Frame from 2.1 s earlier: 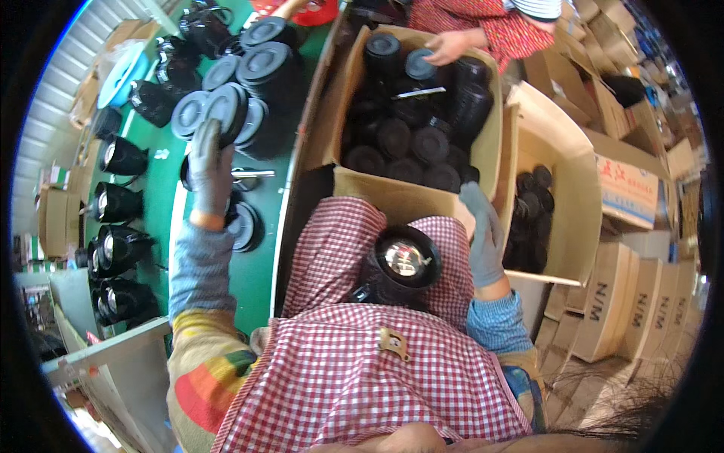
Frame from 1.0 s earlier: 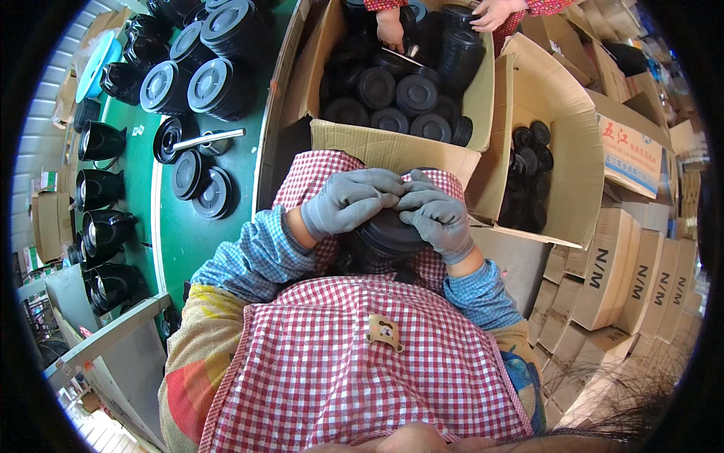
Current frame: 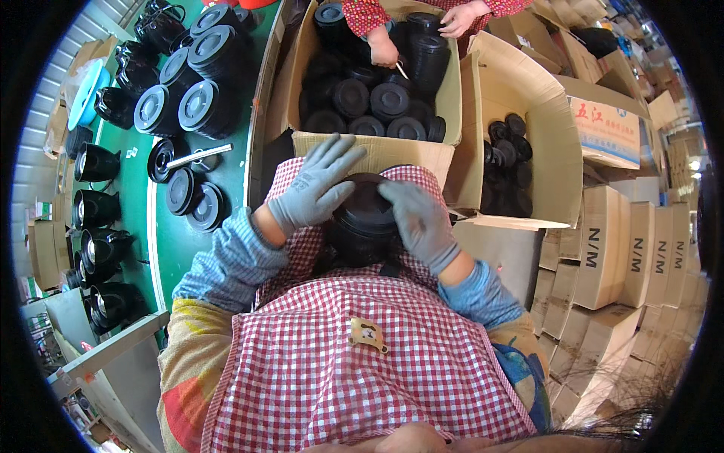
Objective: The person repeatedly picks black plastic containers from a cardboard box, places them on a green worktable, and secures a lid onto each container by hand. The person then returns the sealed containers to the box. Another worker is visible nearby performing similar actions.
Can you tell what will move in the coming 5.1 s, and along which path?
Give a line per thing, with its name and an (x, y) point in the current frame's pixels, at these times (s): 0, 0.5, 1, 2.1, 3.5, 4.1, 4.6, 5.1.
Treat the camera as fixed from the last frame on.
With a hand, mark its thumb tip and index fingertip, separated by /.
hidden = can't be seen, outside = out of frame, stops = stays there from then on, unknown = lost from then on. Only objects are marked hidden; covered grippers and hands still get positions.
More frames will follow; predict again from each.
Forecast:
glossy black thermos jug: (362, 232) (356, 231) (361, 232) (358, 235) (367, 227) (369, 233) (263, 222) (120, 146)
round black plastic lid: (366, 204) (362, 202) (366, 205) (362, 211) (373, 206) (401, 226) (325, 225) hidden
left hand: (349, 183)/(357, 148) (360, 199)/(348, 140) (357, 195)/(348, 145) (395, 184)/(397, 176) (381, 172)/(381, 168) (289, 228)/(298, 247) (223, 244)/(237, 228) (122, 162)/(117, 162)
right hand: (392, 207)/(385, 189) (373, 234)/(364, 208) (377, 250)/(364, 205) (364, 244)/(333, 215) (369, 177)/(365, 136) (398, 206)/(383, 172) (337, 228)/(317, 160) (365, 181)/(359, 167)

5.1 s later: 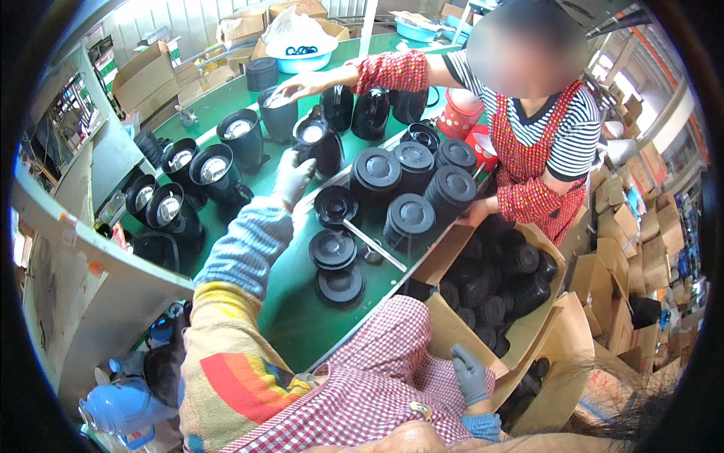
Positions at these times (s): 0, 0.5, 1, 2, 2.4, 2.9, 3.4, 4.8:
glossy black thermos jug: (319, 147) (343, 132) (353, 119) stops
glossy black thermos jug: (221, 181) (221, 181) (223, 181) (440, 394) (450, 400) (452, 389) (464, 393) (457, 400)
round black plastic lid: (411, 215) (411, 215) (411, 215) (411, 215) (411, 215) (413, 212) (463, 265) (469, 391)
left hand: (308, 160)/(301, 151) (338, 123)/(333, 120) (241, 183)/(227, 159) (419, 374)/(429, 377) (427, 377)/(447, 382) (398, 229)/(401, 203) (432, 274)/(448, 256) (471, 380)/(471, 384)
right hand: (455, 360)/(456, 347) (455, 369)/(456, 359) (454, 371)/(456, 361) (465, 384)/(474, 362) (463, 393)/(474, 373) (449, 399)/(455, 374) (523, 374)/(527, 353) (472, 393)/(470, 396)

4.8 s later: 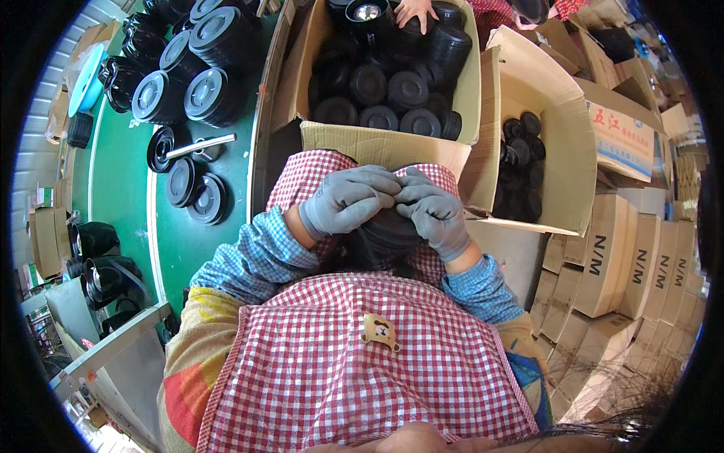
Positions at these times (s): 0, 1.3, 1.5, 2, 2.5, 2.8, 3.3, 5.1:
glossy black thermos jug: (379, 240) (379, 246) (381, 250) (385, 249) (384, 239) (363, 234) (362, 234) (374, 236)
round black plastic lid: (391, 217) (389, 213) (392, 216) (395, 219) (393, 212) (368, 216) hidden (376, 215)
left hand: (377, 203)/(390, 205) (383, 230)/(394, 216) (384, 234)/(396, 220) (384, 237)/(398, 223) (379, 223)/(388, 211) (390, 166)/(392, 162) (409, 178)/(410, 167) (401, 192)/(413, 182)
right hand: (409, 213)/(408, 219) (393, 199)/(389, 159) (407, 177)/(407, 119) (362, 214)/(374, 136) (425, 156)/(428, 91) (353, 256)/(342, 185) (354, 265)/(322, 208) (392, 257)/(356, 232)

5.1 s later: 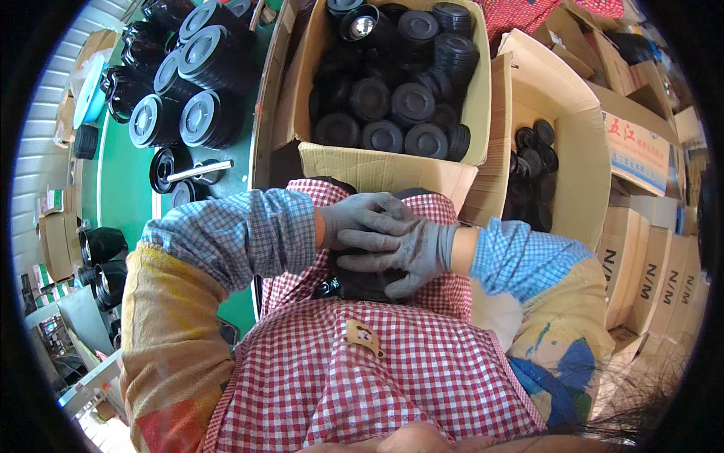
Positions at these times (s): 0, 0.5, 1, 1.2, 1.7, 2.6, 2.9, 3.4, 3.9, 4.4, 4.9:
glossy black thermos jug: (368, 272) (369, 268) (375, 264) (376, 268) (285, 302) (120, 122) stops
round black plastic lid: (371, 249) (374, 251) (382, 246) (391, 256) (309, 338) hidden hidden hidden hidden hidden hidden
glossy black thermos jug: (103, 246) (103, 246) (103, 246) (103, 246) (103, 246) (103, 246) (103, 246) (99, 235) (135, 190) (367, 263) (368, 249)
left hand: (398, 226)/(412, 213) (395, 228)/(408, 215) (357, 177)/(361, 183) (314, 238)/(325, 237) (281, 246)/(309, 251) (133, 122)/(124, 127) (101, 198)/(86, 203) (97, 223)/(96, 221) (143, 219)/(137, 211) (340, 298)/(349, 284) (318, 244)/(337, 241)
right hand: (386, 292)/(349, 268) (387, 294)/(343, 273) (382, 207)/(377, 156) (383, 237)/(369, 214) (305, 342)/(260, 343) (397, 198)/(396, 177) (402, 191)/(399, 172) (388, 214)/(387, 193) (383, 211)/(377, 180) (370, 234)/(363, 199) (408, 225)/(395, 202)

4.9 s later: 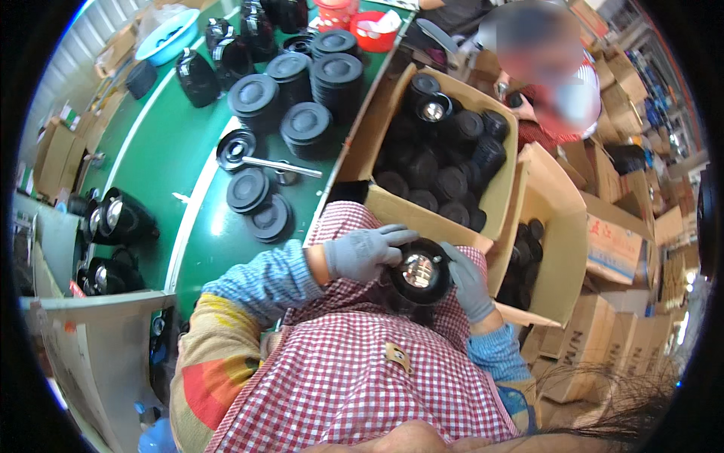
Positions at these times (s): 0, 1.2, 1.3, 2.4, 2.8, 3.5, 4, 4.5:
glossy black thermos jug: (416, 279) (432, 262) (435, 259) (426, 277) (420, 275) (437, 294) (426, 293) (429, 297)
round black plastic lid: (305, 122) (305, 122) (305, 122) (305, 122) (303, 116) (454, 272) (433, 282) (435, 286)
left hand: (379, 264)/(398, 265) (201, 79)/(183, 87) (207, 80)/(196, 86) (243, 95)/(237, 79) (300, 143)/(299, 115) (441, 245)/(455, 251) (429, 267)/(435, 271) (432, 279)/(441, 274)
right hand: (450, 266)/(444, 247) (447, 242)/(437, 241) (449, 240)/(439, 240) (455, 246)/(443, 239) (449, 251)/(443, 237) (475, 260)/(458, 268) (445, 279)/(447, 282) (447, 278)/(442, 273)

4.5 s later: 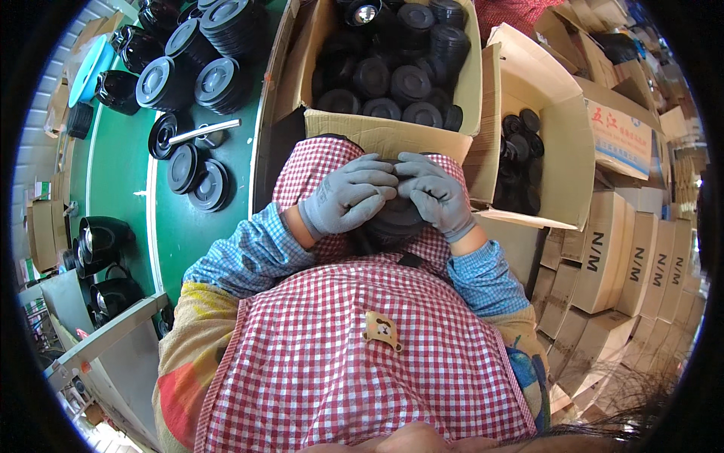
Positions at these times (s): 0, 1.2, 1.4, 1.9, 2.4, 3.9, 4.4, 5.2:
glossy black thermos jug: (382, 226) (375, 229) (377, 224) (382, 214) (402, 197) (376, 223) (383, 220) (384, 213)
round black plastic lid: (394, 208) (382, 202) (381, 200) (386, 194) (406, 185) (380, 202) (386, 199) (389, 194)
left hand: (383, 203)/(395, 192) (390, 160)/(395, 149) (399, 159)/(400, 149) (405, 166)/(410, 152) (430, 162)/(419, 156) (401, 182)/(404, 172) (396, 177)/(400, 165) (330, 120)/(338, 117)
right hand: (411, 194)/(402, 190) (374, 242)/(365, 179) (369, 251)/(349, 189) (385, 241)/(355, 195) (341, 250)/(310, 225) (389, 242)/(354, 219) (410, 242)/(367, 209) (394, 170)/(385, 147)

